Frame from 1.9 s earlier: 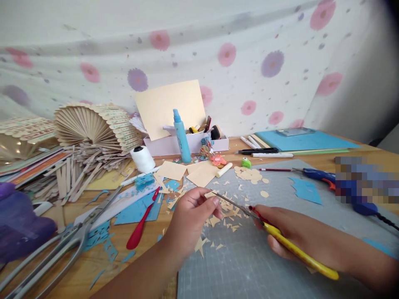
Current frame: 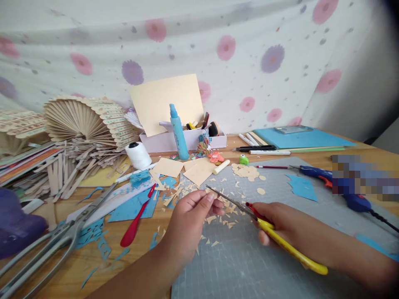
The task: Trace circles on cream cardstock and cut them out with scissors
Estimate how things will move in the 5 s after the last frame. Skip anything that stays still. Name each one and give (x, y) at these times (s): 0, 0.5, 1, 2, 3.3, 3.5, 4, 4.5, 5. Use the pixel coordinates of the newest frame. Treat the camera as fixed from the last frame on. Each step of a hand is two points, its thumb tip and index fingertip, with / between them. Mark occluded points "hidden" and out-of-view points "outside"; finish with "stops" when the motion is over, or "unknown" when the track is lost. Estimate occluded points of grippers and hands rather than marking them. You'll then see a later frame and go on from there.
yellow and red handled scissors: (257, 221) (257, 221) (256, 221) (257, 220) (264, 218) (263, 218) (270, 202) (286, 170) (279, 172)
small cream cardstock circle: (211, 194) (210, 194) (210, 194) (210, 193) (214, 202) (214, 202) (211, 197) hidden hidden
left hand: (214, 193)/(219, 201) (213, 194)/(217, 201) (212, 196)/(213, 213) (216, 196)/(219, 207) (220, 206)/(215, 217) (220, 206)/(215, 218) (216, 202)/(212, 210) (244, 166)/(247, 160) (224, 158)/(218, 159)
right hand: (252, 232)/(258, 239) (253, 239)/(256, 235) (253, 235)/(260, 237) (257, 237)/(258, 239) (265, 229)/(269, 230) (265, 229)/(271, 233) (267, 215)/(266, 215) (271, 174)/(279, 183) (266, 180)/(275, 186)

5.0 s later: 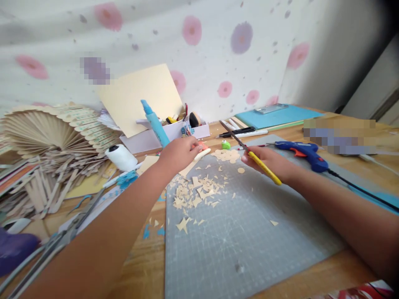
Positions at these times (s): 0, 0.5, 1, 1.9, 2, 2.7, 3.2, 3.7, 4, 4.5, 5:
yellow and red handled scissors: (249, 153) (239, 171) (239, 174) (240, 169) (239, 171) (239, 172) (239, 175) stops
small cream cardstock circle: hidden hidden hidden hidden hidden (185, 163) (198, 157) (199, 156) (199, 155) (201, 159) (201, 161)
cream cardstock square: (188, 168) (188, 168) (188, 168) (182, 161) (183, 163) (175, 158) stops
left hand: (202, 148)/(198, 150) (177, 206)/(178, 203) (172, 191)/(173, 189) (174, 164)/(168, 163) (178, 164)/(170, 160) (189, 162)/(182, 163) (205, 159)/(202, 159) (208, 161)/(206, 161) (207, 158)/(205, 158) (208, 164)/(204, 167) (207, 166)/(202, 169)
right hand: (239, 161)/(248, 165) (234, 178)/(244, 178) (233, 181)/(245, 179) (234, 175)/(244, 174) (234, 177)/(243, 176) (233, 178)/(243, 175) (232, 182)/(237, 183) (232, 184)/(238, 185) stops

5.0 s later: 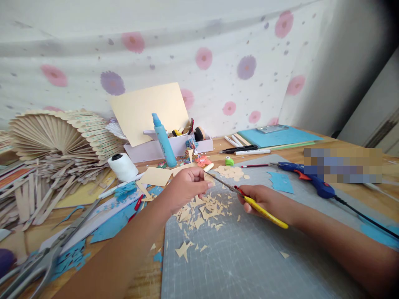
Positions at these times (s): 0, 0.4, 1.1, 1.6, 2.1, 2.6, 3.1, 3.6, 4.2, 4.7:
left hand: (213, 184)/(208, 186) (209, 176)/(202, 182) (215, 177)/(209, 178) (215, 178)/(210, 180) (213, 175)/(209, 178) (215, 176)/(208, 182) (212, 174)/(207, 179) (213, 176)/(208, 181) (211, 180)/(204, 184) (209, 175)/(206, 181)
right hand: (240, 207)/(245, 209) (244, 201)/(250, 204) (245, 205)/(249, 211) (246, 204)/(248, 210) (244, 205)/(247, 209) (241, 206)/(250, 213) (240, 204)/(250, 207) (244, 207)/(249, 211) (248, 207)/(250, 214) (246, 205)/(248, 209)

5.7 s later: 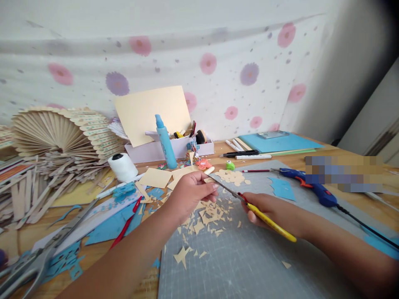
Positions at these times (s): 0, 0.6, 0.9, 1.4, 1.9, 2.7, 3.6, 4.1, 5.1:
yellow and red handled scissors: (247, 203) (251, 198) (248, 200) (249, 201) (248, 201) (249, 201) (248, 203) (257, 185) (254, 180)
left hand: (219, 186)/(215, 186) (214, 178)/(206, 183) (214, 178)/(214, 185) (215, 184)/(213, 192) (216, 183)/(214, 191) (215, 183)/(208, 184) (217, 190)/(211, 190) (216, 184)/(216, 188) (204, 195)/(201, 187)
right hand: (244, 215)/(250, 219) (246, 209)/(248, 210) (245, 212)/(247, 211) (243, 211)/(251, 213) (243, 211)/(250, 217) (248, 213)/(250, 217) (244, 213)/(250, 218) (251, 196)/(258, 203) (248, 187)/(258, 188)

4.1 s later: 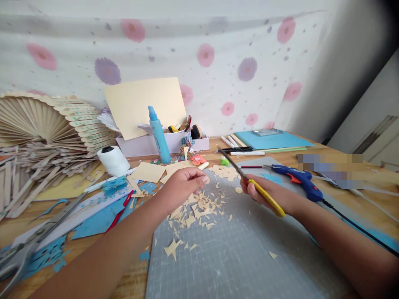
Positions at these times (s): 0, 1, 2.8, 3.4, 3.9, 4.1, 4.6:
yellow and red handled scissors: (249, 180) (251, 176) (345, 249) (256, 212) stops
cream cardstock square: (174, 169) (174, 169) (158, 160) (144, 169) (153, 184) (163, 196) (233, 289)
small cream tube: (203, 166) (203, 166) (203, 166) (203, 166) (198, 165) (215, 161) (231, 175)
left hand: (209, 178)/(208, 182) (196, 189)/(194, 182) (142, 169)/(144, 172) (121, 178)/(126, 185) (123, 184)/(124, 190) (135, 194)/(136, 195) (207, 261)/(222, 245)
right hand: (242, 191)/(249, 197) (240, 182)/(250, 183) (313, 250)/(300, 238) (252, 186)/(251, 190) (200, 168)/(199, 164) (213, 163)/(216, 159) (234, 184)/(231, 177)

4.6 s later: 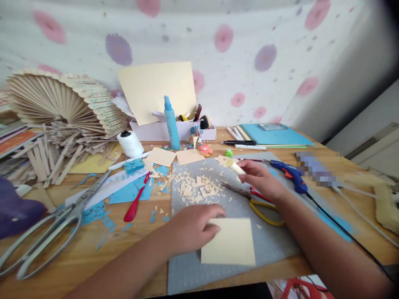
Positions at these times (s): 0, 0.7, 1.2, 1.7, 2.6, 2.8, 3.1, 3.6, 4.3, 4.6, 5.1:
cream cardstock square: (228, 242) (219, 231) stops
small cream tube: (236, 167) (218, 206) (207, 214) (199, 219) (197, 218) (199, 216) (201, 216) stops
red pencil: (252, 160) (252, 160) (252, 160) (250, 160) (269, 163) (233, 214) (225, 209) (224, 208) (221, 204) (220, 204) (257, 204)
left hand: (213, 224)/(224, 216) (201, 205)/(200, 196) (211, 228)/(202, 222) (202, 229)/(200, 224) (202, 228)/(199, 222) (204, 230)/(198, 222) (204, 231)/(202, 224) stops
right hand: (238, 175)/(235, 168) (223, 206)/(220, 198) (221, 210)/(213, 195) (249, 163)/(249, 158) (261, 163)/(261, 165) (225, 211)/(230, 221) (214, 209)/(219, 219) (212, 209)/(219, 215) (209, 206)/(216, 213) (208, 206)/(214, 211) (244, 214)/(232, 206)

